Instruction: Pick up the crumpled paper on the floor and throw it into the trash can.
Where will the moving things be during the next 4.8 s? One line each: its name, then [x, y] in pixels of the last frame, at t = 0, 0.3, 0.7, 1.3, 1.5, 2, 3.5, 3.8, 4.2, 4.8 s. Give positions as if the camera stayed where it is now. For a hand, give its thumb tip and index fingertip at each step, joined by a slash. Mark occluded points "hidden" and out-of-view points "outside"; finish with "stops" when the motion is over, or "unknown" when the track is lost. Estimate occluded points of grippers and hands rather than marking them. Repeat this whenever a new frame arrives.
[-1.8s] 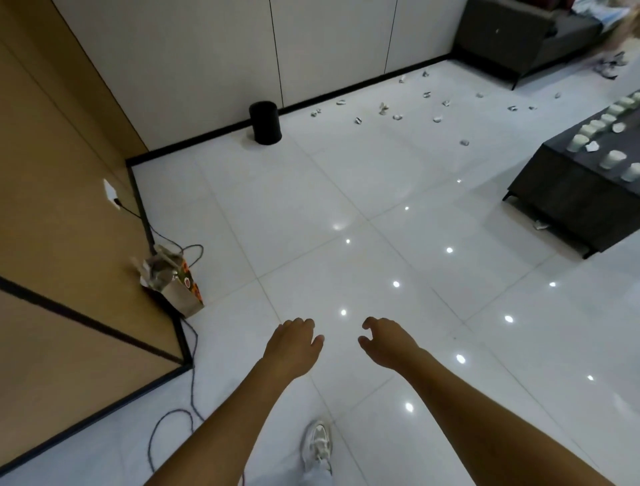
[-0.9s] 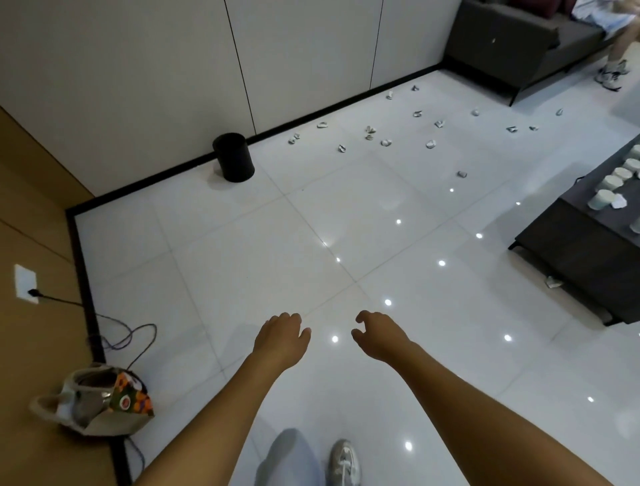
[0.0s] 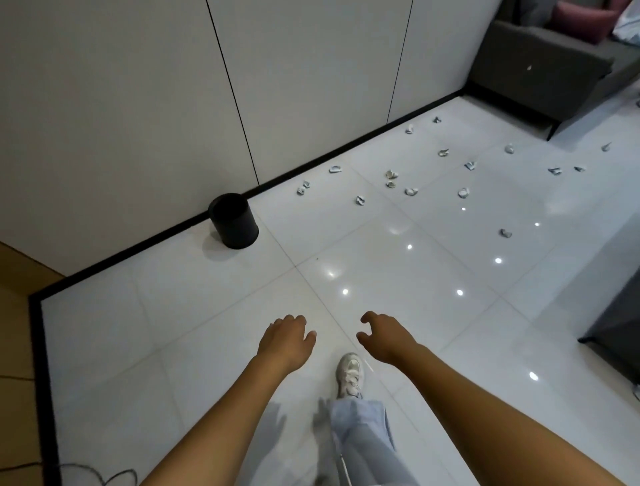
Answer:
left hand: [313, 326]/[303, 320] [315, 232]/[306, 233] [306, 179]/[299, 184] [279, 124]/[274, 131] [278, 116]/[273, 123] [279, 100]/[275, 107] [284, 187]/[284, 188] [285, 187]/[285, 189] [289, 190]/[288, 188] [295, 196]/[295, 187]
right hand: [359, 329]/[363, 314] [352, 235]/[355, 228] [340, 177]/[344, 175] [302, 120]/[307, 122] [301, 112]/[306, 115] [301, 95]/[304, 98] [297, 187]/[301, 182] [298, 190]/[300, 185] [295, 193]/[296, 185] [292, 193]/[294, 183]

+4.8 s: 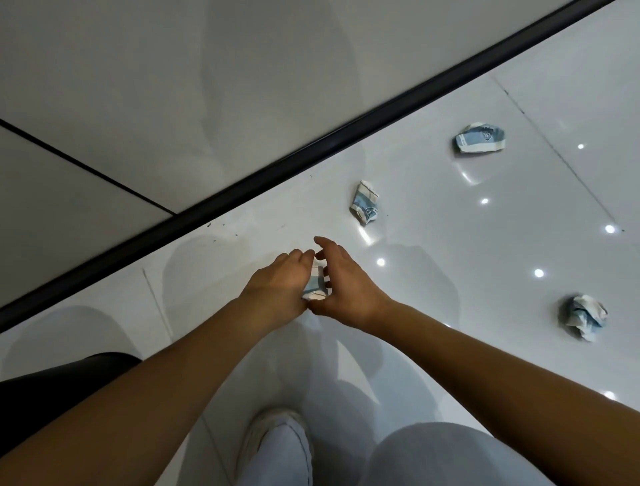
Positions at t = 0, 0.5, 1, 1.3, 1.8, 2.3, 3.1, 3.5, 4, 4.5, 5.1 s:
crumpled blue and white paper cup: [316, 283] [289, 260] [283, 261] [266, 275] hidden hidden hidden hidden hidden hidden hidden
crumpled blue and white paper cup: [364, 202] [364, 202] [352, 205] [347, 244] hidden hidden hidden hidden hidden hidden hidden
left hand: [312, 295]/[314, 245] [289, 272]/[281, 239] [282, 273]/[268, 248] [264, 293]/[251, 255] unknown
right hand: [300, 304]/[312, 235] [346, 236]/[351, 185] [360, 216]/[357, 194] [342, 256]/[342, 226] unknown

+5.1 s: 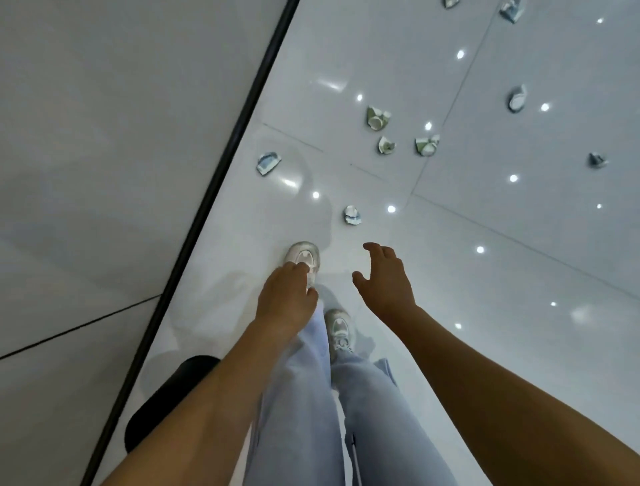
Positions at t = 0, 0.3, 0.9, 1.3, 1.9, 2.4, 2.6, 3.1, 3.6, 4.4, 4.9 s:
crumpled blue and white paper cup: [352, 214] [352, 214] [352, 214] [349, 214] [327, 212] [278, 205] [267, 206] [253, 197] [253, 197] [222, 258] [187, 422]
flattened blue and white paper cup: [268, 163] [268, 163] [268, 163] [268, 163] [268, 163] [268, 163] [268, 163] [265, 165] [270, 175] [262, 227] [228, 370]
left hand: [312, 282]/[306, 267] [319, 216]/[316, 205] [324, 209]/[324, 201] [327, 213]/[328, 205] [319, 217]/[328, 198] [278, 214]/[269, 194] [269, 215]/[258, 197] [256, 204]/[246, 190] [256, 204]/[246, 191] [229, 269]/[207, 253] [198, 432]/[171, 424]
right hand: [357, 270]/[366, 242] [365, 218]/[377, 199] [344, 215]/[363, 203] [344, 221]/[355, 212] [322, 220]/[325, 203] [300, 203]/[299, 177] [290, 195]/[288, 171] [263, 174]/[263, 153] [273, 178]/[266, 164] [246, 241]/[248, 210] [215, 396]/[207, 364]

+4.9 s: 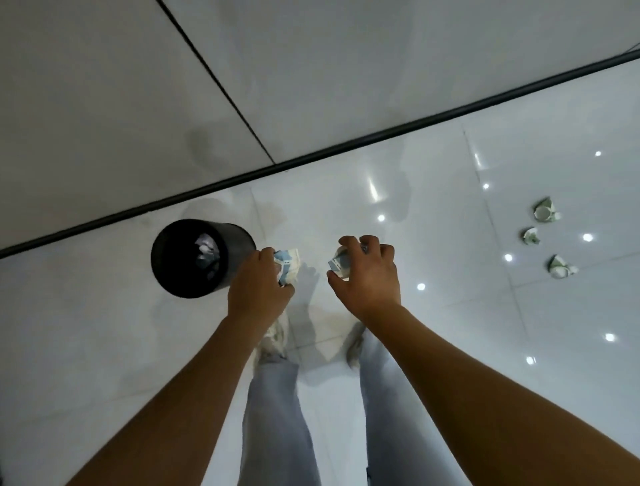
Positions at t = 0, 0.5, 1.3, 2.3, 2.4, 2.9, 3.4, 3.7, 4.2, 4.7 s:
crumpled blue and white paper cup: [286, 266] [145, 307] [132, 284] hidden hidden hidden hidden hidden hidden hidden
flattened blue and white paper cup: [342, 263] [196, 288] hidden hidden hidden hidden hidden hidden hidden hidden
left hand: [289, 280]/[273, 254] [153, 318]/[128, 293] [135, 300]/[116, 271] [333, 293]/[335, 266] [376, 293]/[378, 266] [528, 282]/[532, 257] [620, 195]/[620, 182] outside [623, 182]/[624, 174] [545, 198]/[552, 196]
right hand: [331, 269]/[343, 242] [178, 301]/[189, 267] [170, 297]/[174, 267] [378, 300]/[391, 273] [420, 304]/[432, 278] [563, 313]/[578, 293] outside outside [629, 229]/[639, 234] [533, 230]/[549, 241]

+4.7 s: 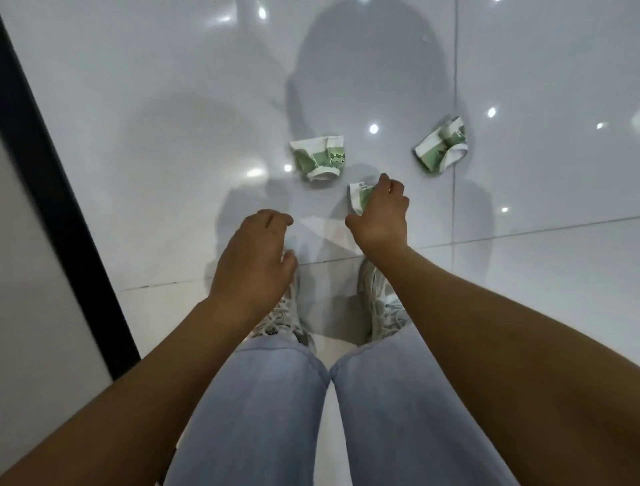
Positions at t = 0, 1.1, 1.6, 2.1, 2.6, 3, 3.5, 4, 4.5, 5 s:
small crumpled green and white paper cup: [362, 197] [326, 209] [272, 196] [252, 206] [227, 277] outside outside outside outside outside
crumpled green and white paper cup: [319, 157] [319, 157] [308, 156] [310, 166] [331, 236] outside outside outside outside outside
left hand: [293, 245]/[290, 211] [328, 227]/[322, 163] [270, 215]/[261, 179] [255, 223]/[239, 186] [222, 360]/[155, 241] unknown
right hand: [355, 215]/[382, 176] [324, 230]/[321, 169] [302, 168]/[312, 118] [300, 184]/[303, 140] [307, 311]/[295, 174] unknown

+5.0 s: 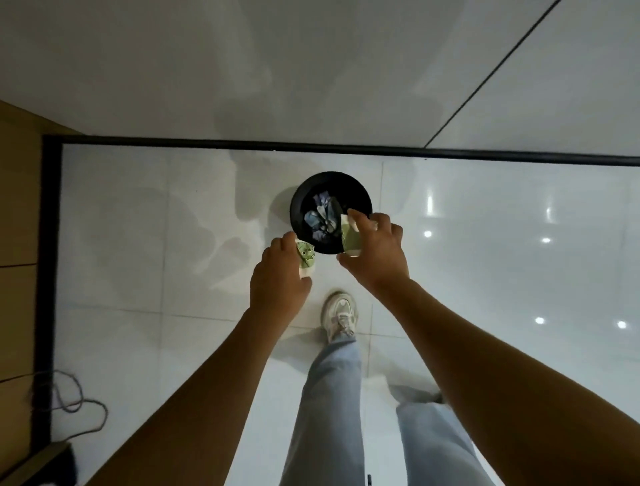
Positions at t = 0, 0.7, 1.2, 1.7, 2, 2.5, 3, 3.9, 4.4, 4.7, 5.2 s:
small crumpled green and white paper cup: [305, 257] [326, 219] hidden hidden hidden hidden hidden hidden hidden hidden hidden
left hand: [307, 273]/[293, 233] [320, 236]/[315, 190] [381, 254]/[388, 212] [558, 334]/[569, 301] outside outside outside outside outside outside outside
right hand: [341, 254]/[354, 209] [353, 240]/[372, 208] [414, 275]/[434, 246] [580, 357]/[599, 333] outside outside outside outside outside outside outside

